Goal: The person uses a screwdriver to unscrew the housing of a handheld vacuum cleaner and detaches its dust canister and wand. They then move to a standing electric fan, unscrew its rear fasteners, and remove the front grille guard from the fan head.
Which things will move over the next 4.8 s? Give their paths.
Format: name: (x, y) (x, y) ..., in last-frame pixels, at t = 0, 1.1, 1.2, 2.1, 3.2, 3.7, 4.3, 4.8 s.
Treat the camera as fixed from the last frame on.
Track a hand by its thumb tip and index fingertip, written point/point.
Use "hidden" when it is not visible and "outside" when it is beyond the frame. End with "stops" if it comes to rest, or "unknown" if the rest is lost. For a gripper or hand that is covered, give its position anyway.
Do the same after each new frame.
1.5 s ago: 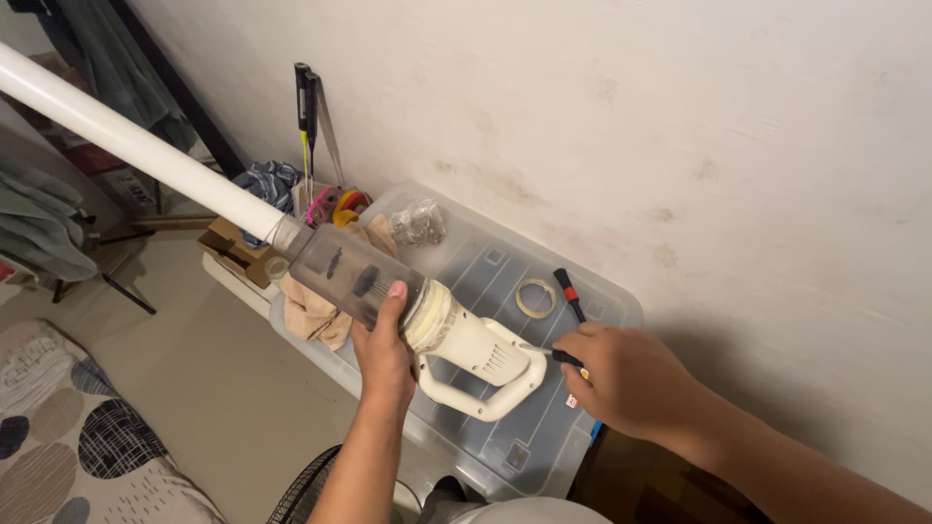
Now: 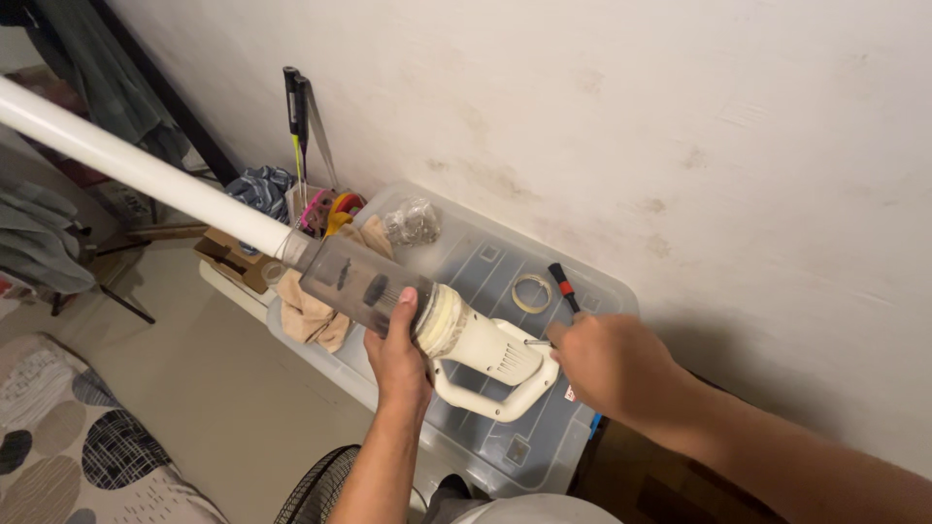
right hand: (568, 365)/(561, 345) (561, 379)/(561, 353) (568, 384)/(559, 350) (554, 357)/(565, 357) (549, 351)/(565, 353) (568, 374)/(559, 340) stops

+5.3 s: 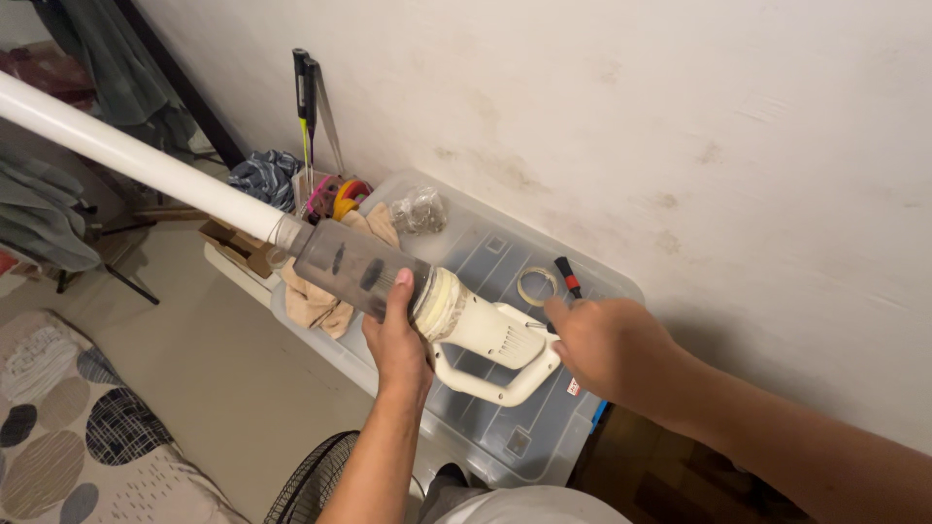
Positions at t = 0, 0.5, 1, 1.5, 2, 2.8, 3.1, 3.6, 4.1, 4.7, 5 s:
white handheld vacuum cleaner: (400, 287) (395, 287) (403, 292) (410, 318) (417, 316) (430, 309) (430, 306) (418, 297) (411, 284) (406, 275) (409, 275)
small black-handled screwdriver: (549, 327) (535, 327) (544, 339) (543, 374) (529, 373) (523, 375) (523, 371) (519, 371) (525, 364) stops
left hand: (402, 276)/(406, 269) (394, 275)/(401, 270) (410, 286)/(409, 276) (437, 325)/(425, 311) (457, 332)/(442, 315) (473, 336)/(457, 320) (473, 332)/(454, 313) (463, 323)/(449, 310) (451, 299)/(441, 294) (440, 285)/(434, 281) (444, 288)/(436, 281)
right hand: (570, 341)/(570, 329) (571, 366)/(566, 338) (555, 363)/(565, 352) (534, 373)/(543, 402) (546, 406)/(552, 401) (525, 381)/(529, 392) (515, 383)/(520, 389) (525, 390)/(524, 381) (552, 404)/(544, 369) (561, 394)/(547, 356) (531, 365)/(540, 377)

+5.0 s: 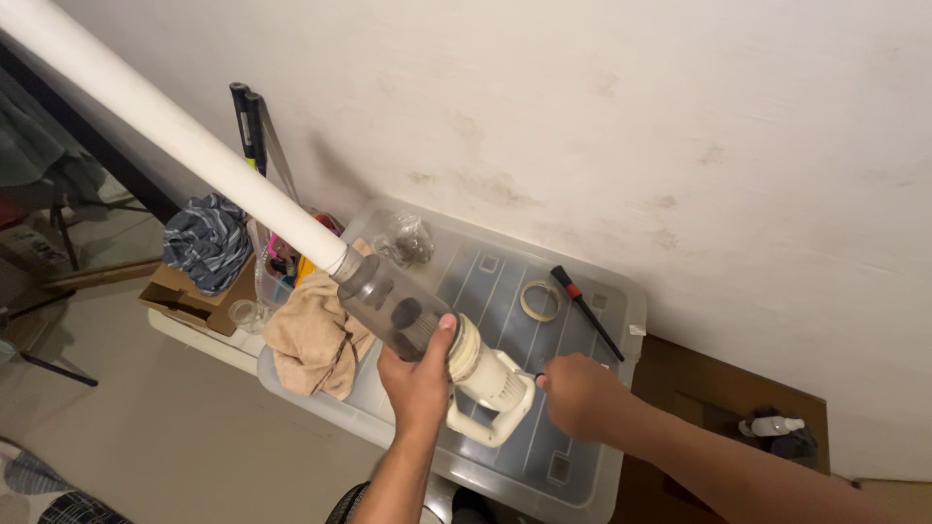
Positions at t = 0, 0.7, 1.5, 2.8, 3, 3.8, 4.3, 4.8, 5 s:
white handheld vacuum cleaner: (406, 313) (407, 318) (402, 295) (365, 273) (365, 280) (366, 291) (367, 310) (374, 314) (383, 315)
small black-handled screwdriver: (536, 377) (533, 371) (528, 336) (503, 298) (511, 304) (537, 306) (565, 333) (572, 346) (581, 331)
left hand: (448, 321)/(435, 314) (447, 321)/(436, 322) (446, 294)/(430, 294) (409, 269)/(393, 265) (411, 275)/(384, 267) (400, 288)/(378, 278) (364, 299)/(388, 290) (373, 307)/(400, 296) (396, 298)/(408, 299)
right hand: (543, 382)/(554, 392) (568, 391)/(559, 379) (559, 348)/(558, 344) (541, 319)/(528, 301) (524, 312)/(522, 302) (540, 309)/(548, 310) (552, 342)/(541, 341) (557, 355)/(542, 350) (556, 347)/(565, 338)

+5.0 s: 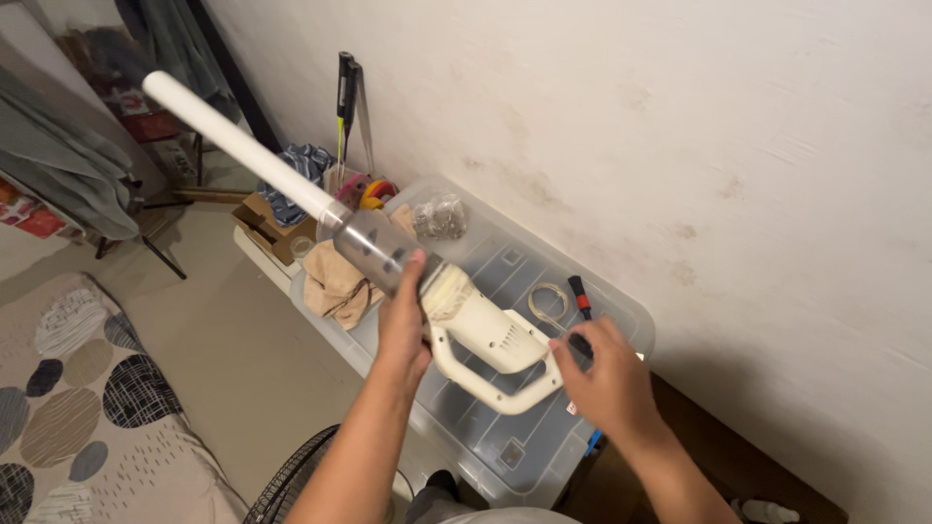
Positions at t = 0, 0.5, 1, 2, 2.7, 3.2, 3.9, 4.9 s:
white handheld vacuum cleaner: (400, 271) (412, 280) (426, 286) (494, 286) (500, 297) (497, 306) (500, 287) (501, 268)
small black-handled screwdriver: (577, 342) (496, 394) (505, 403) (566, 372) (564, 404) (571, 414) (551, 388) (557, 330)
left hand: (416, 258)/(430, 267) (442, 271)/(449, 276) (457, 281)/(460, 291) (521, 293)/(502, 303) (469, 212)/(490, 233) (464, 212)/(466, 227) (467, 225)/(485, 233) (451, 304)/(462, 308)
right hand: (547, 349)/(560, 345) (488, 398)/(495, 373) (492, 406)/(495, 388) (540, 365)/(543, 385) (540, 402)/(550, 397) (535, 417)/(556, 402) (535, 385)/(549, 379) (538, 336)/(561, 342)

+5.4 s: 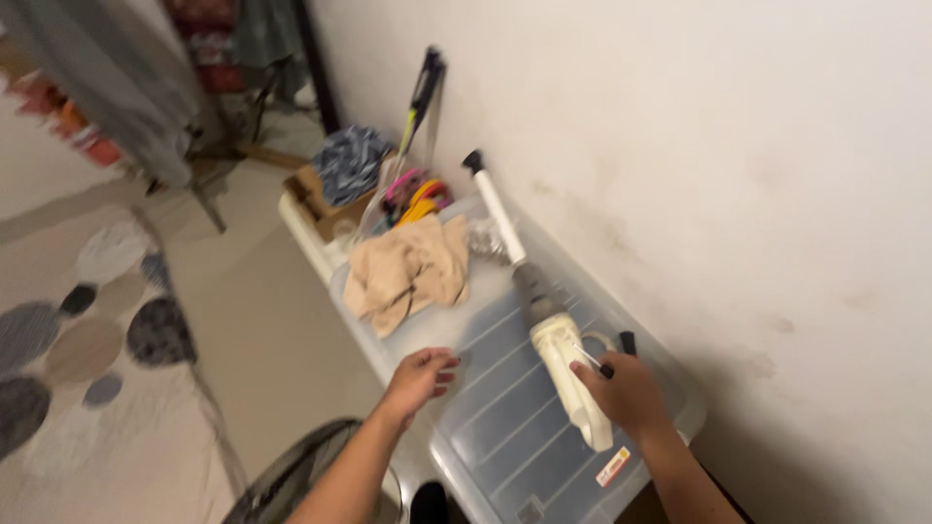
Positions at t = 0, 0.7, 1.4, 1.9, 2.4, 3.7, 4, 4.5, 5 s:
small black-handled screwdriver: (599, 367) (564, 383) (446, 512) outside outside outside outside hidden hidden
electric fan with black grille: (306, 473) (306, 473) (306, 473) (306, 473) (306, 473) (306, 473) (306, 473) (237, 523) outside
left hand: (452, 348)/(460, 346) (322, 462)/(329, 456) outside outside outside outside outside (296, 443)/(320, 458) (293, 473)/(316, 478)
right hand: (575, 368)/(598, 372) (545, 380)/(543, 383) (420, 512)/(420, 523) outside outside outside outside (384, 500)/(370, 492) outside

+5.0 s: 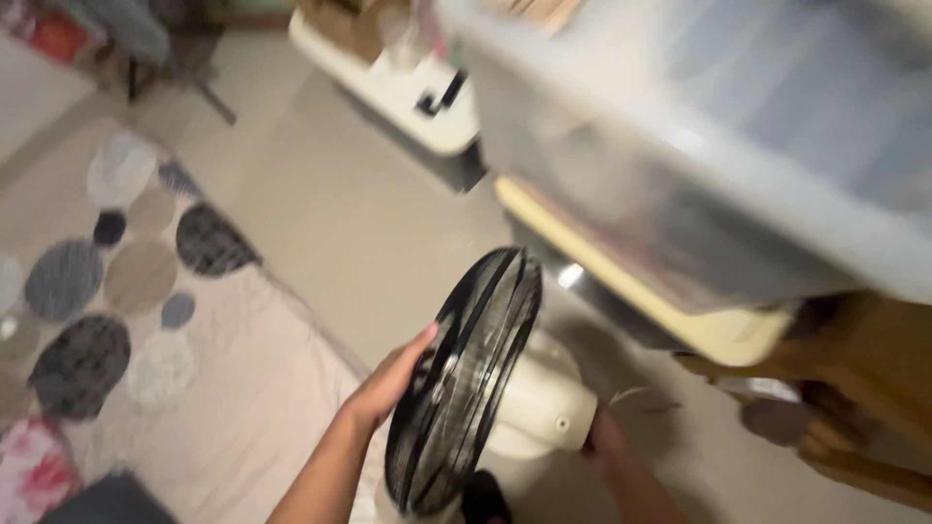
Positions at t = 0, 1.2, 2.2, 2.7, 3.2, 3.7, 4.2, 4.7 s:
electric fan with black grille: (488, 386) outside outside outside outside outside outside outside
left hand: (430, 322)/(449, 332) outside outside outside outside outside outside outside
right hand: (579, 366)/(549, 366) outside outside outside outside outside outside outside

